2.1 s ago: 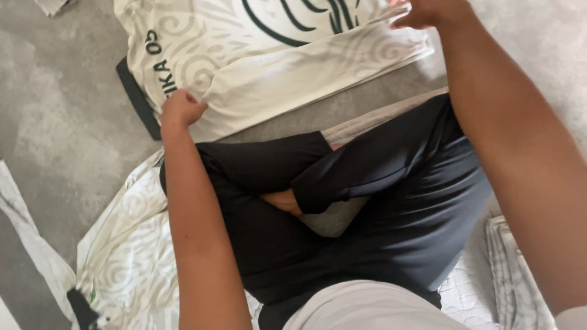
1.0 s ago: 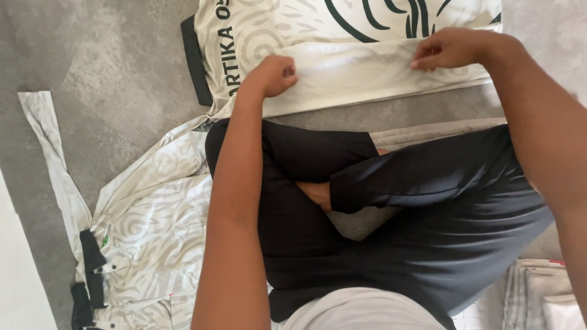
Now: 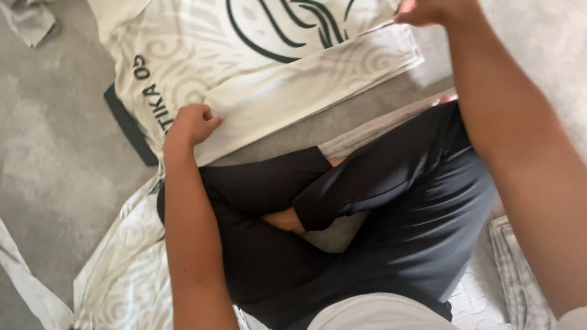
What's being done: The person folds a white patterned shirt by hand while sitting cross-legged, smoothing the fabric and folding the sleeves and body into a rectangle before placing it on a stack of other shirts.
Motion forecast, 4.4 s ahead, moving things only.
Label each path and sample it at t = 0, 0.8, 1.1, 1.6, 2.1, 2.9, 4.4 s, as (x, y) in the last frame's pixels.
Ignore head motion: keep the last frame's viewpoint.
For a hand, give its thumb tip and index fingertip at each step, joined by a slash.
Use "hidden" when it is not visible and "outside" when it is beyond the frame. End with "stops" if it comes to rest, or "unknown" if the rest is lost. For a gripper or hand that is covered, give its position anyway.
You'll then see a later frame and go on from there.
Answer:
left hand: (220, 116)/(202, 122) (243, 113)/(235, 95) (242, 114)/(236, 96) (255, 121)/(242, 127) (255, 144)/(243, 135) (254, 148)/(245, 147) (209, 144)/(204, 140)
right hand: (396, 18)/(403, 12) (381, 35)/(387, 29) (390, 27)/(391, 24) (344, 71)/(353, 78) (379, 42)/(410, 10) (391, 47)/(408, 36) (334, 81)/(348, 87)

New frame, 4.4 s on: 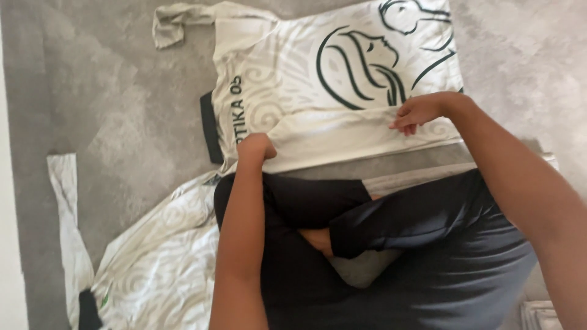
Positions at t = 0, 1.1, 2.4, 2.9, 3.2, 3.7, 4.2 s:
left hand: (269, 155)/(264, 151) (248, 18)/(252, 10) (241, 92)/(218, 91) (275, 93)/(279, 76) (326, 118)/(335, 120) (275, 101)/(270, 86) (270, 68)/(271, 73)
right hand: (393, 127)/(403, 135) outside (411, 93)/(414, 77) (375, 89)/(373, 78) (341, 133)/(325, 90) (356, 105)/(355, 92) (379, 71)/(396, 88)

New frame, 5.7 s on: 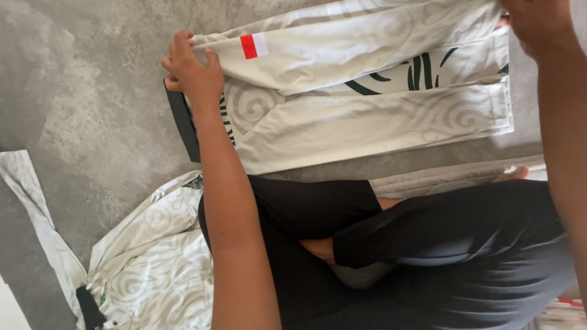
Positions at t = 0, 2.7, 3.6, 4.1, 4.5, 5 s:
left hand: (205, 54)/(196, 37) (249, 45)/(222, 25) (303, 59)/(286, 31) (273, 38)/(260, 29) (282, 46)/(257, 10) (303, 61)/(284, 25)
right hand: (490, 5)/(484, 2) (436, 29)/outside (465, 15)/outside unknown

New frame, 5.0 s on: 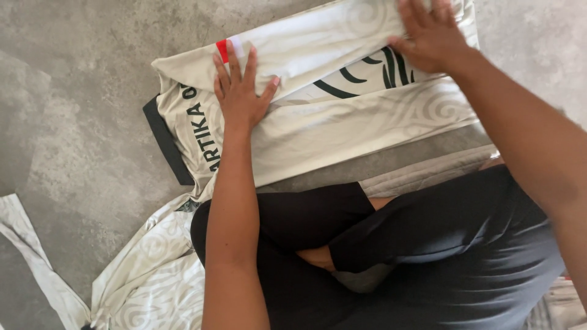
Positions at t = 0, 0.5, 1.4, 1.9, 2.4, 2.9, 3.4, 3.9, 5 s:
white patterned long-sleeve shirt with dark collar: (319, 96) (330, 94) (327, 99) (321, 103) (297, 104) (292, 96) stops
left hand: (276, 79)/(253, 46) (300, 71)/(285, 45) (446, 1)/outside outside (325, 51)/(339, 25) (381, 58)/(367, 33) (385, 32)/outside (399, 33)/outside (424, 135)/(408, 113)
right hand: (389, 38)/outside (478, 30)/(498, 28) (487, 77)/(496, 82) (439, 82)/(474, 75) (371, 126)/(369, 130) (395, 76)/(388, 61) (388, 107)/(385, 53) (378, 151)/(371, 109) (396, 43)/(405, 32)

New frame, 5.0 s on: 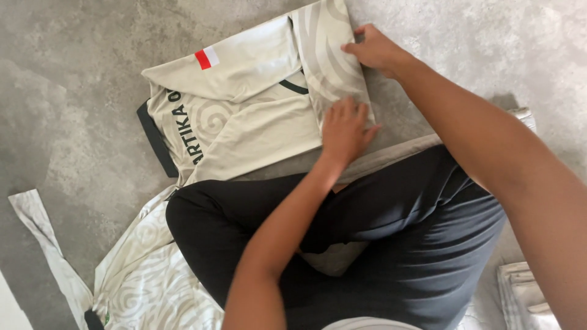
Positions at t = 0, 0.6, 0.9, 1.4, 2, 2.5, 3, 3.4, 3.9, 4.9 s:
white patterned long-sleeve shirt with dark collar: (261, 96) (257, 99) (254, 100) (253, 100) (260, 91) (255, 92) (227, 98) (212, 105) (212, 110) (293, 102)
left hand: (378, 126)/(363, 106) (364, 103)/(356, 119) (352, 101)/(343, 117) (355, 105)/(343, 122) (169, 140)/(155, 140) (179, 141)/(176, 134) (180, 141)/(175, 135) (171, 140)/(168, 136) (169, 143)/(166, 136) (230, 93)/(220, 77)
right hand: (343, 44)/(353, 35) (335, 47)/(336, 25) (328, 46)/(332, 27) (331, 67)/(334, 28) (345, 55)/(346, 12) (329, 53)/(302, 11) (232, 92)/(202, 54) (185, 123)/(162, 91) (208, 56)/(225, 39) (347, 77)/(370, 55)

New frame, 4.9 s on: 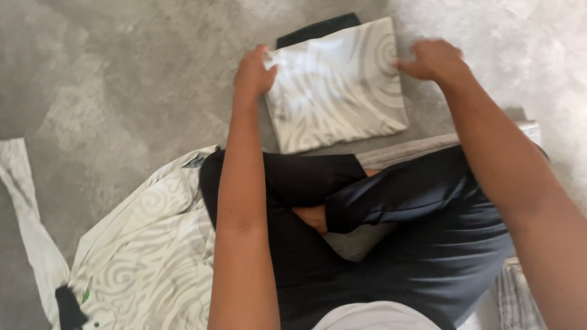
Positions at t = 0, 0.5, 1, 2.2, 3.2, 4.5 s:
white patterned long-sleeve shirt with dark collar: (335, 84) (336, 84) (336, 79) (336, 79) (338, 81) (330, 63)
left hand: (274, 66)/(266, 49) (264, 55)/(265, 54) (264, 49)/(264, 50) (266, 56)/(258, 58) (299, 58)/(276, 35) (324, 37)/(311, 14)
right hand: (393, 66)/(413, 51) (378, 29)/(380, 22) (379, 23)/(384, 17) (380, 19)/(386, 5) (348, 54)/(353, 24) unknown

